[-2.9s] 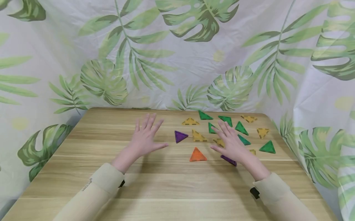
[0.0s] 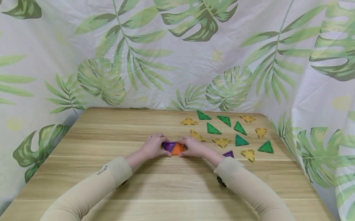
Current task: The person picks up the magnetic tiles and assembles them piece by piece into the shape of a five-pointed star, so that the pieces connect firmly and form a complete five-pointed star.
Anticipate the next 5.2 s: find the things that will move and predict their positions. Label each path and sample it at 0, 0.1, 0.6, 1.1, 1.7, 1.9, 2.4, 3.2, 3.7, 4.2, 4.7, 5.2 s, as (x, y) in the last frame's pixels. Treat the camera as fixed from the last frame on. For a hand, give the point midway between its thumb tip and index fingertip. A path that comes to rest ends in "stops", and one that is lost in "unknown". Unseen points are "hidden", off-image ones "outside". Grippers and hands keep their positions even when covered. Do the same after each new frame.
purple triangle tile: (229, 155) (229, 155) (229, 155) (229, 155) (228, 157) (230, 157) (227, 155) (196, 147) (184, 147) (181, 148) stops
right hand: (171, 148) (171, 148) (186, 144) (212, 148) (222, 158) (221, 159) (218, 156) (189, 149) (176, 148) (173, 150) (185, 144) (213, 137)

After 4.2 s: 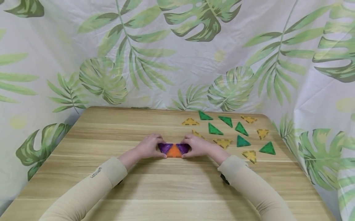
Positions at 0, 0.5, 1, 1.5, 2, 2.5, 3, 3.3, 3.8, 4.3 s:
teal triangle tile: (242, 142) (242, 142) (242, 142) (242, 142) (242, 142) (241, 142) (242, 142) (238, 137) (218, 128) (197, 125)
right hand: (175, 150) (187, 144) (215, 138) (233, 139) (232, 139) (231, 139) (234, 136) (230, 132) (211, 123) (192, 119)

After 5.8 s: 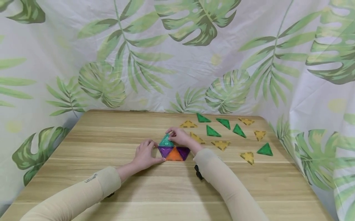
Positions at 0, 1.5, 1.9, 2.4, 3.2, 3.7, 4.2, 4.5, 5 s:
plain yellow triangle tile: (248, 157) (248, 157) (248, 157) (247, 158) (247, 155) (238, 147) (216, 136) (202, 133) (187, 138)
right hand: (161, 136) (219, 141) (237, 145) (240, 153) (240, 153) (230, 141) (209, 130) (197, 126) (181, 130)

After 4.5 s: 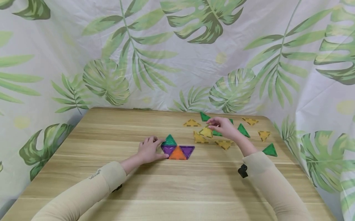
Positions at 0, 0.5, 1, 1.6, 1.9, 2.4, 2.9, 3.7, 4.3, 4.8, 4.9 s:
purple triangle tile: (169, 150) (169, 150) (169, 150) (169, 150) (169, 150) (157, 147) (144, 141) (135, 136) stops
orange triangle tile: (177, 154) (177, 154) (177, 154) (177, 154) (177, 154) (165, 151) (151, 146) (142, 141) stops
purple triangle tile: (187, 150) (187, 150) (187, 150) (187, 150) (186, 151) (175, 148) (161, 143) (152, 137) stops
teal triangle tile: (170, 141) (170, 141) (170, 141) (170, 141) (169, 141) (159, 138) (146, 133) (138, 129) stops
plain yellow triangle tile: (206, 132) (190, 137) (187, 140) (186, 142) (186, 142) (175, 139) (162, 135) (154, 130) stops
yellow spotted triangle tile: (199, 139) (199, 139) (199, 139) (199, 139) (199, 137) (199, 139) (194, 145) (179, 151) stops
left hand: (161, 146) (161, 146) (161, 147) (161, 147) (160, 147) (149, 144) (136, 139) (128, 134) (139, 132) (163, 142) (166, 145)
right hand: (201, 125) (184, 129) (179, 134) (185, 133) (192, 137) (196, 143) (191, 150) (177, 157) (191, 150) (214, 143) (216, 143)

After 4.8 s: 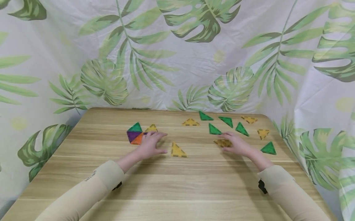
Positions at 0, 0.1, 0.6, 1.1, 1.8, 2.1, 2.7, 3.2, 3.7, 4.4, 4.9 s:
yellow spotted triangle tile: (223, 143) (223, 143) (222, 144) (214, 148) (209, 146) (207, 146) (198, 145) (196, 144) (190, 145) (181, 146) (181, 145)
left hand: (161, 142) (165, 145) (169, 150) (166, 149) (166, 145) stops
right hand: (212, 142) (215, 142) (215, 145) (208, 147) (203, 143) (200, 143) (190, 141) (189, 142) (183, 144) (176, 145) (185, 132)

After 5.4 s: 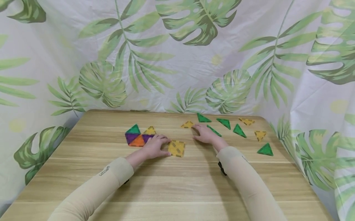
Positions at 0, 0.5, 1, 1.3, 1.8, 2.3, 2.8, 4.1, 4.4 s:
yellow spotted triangle tile: (174, 150) (174, 150) (175, 143) (175, 139) (175, 135) stops
yellow spotted triangle tile: (179, 147) (179, 145) (180, 138) (180, 135) (180, 132) stops
yellow spotted triangle tile: (188, 125) (193, 134) (196, 146) (194, 151) (190, 154) (190, 154) (191, 154) (180, 156) (177, 155)
green right-triangle tile: (214, 131) (214, 131) (214, 131) (214, 131) (214, 131) (211, 131) (211, 133) (207, 144) (205, 146)
left hand: (165, 146) (165, 146) (166, 139) (167, 136) (167, 133) (175, 142) (180, 155) (175, 153) (173, 153)
right hand: (186, 131) (192, 137) (197, 146) (195, 150) (193, 149) (205, 134) (205, 137) (200, 145) (199, 146)

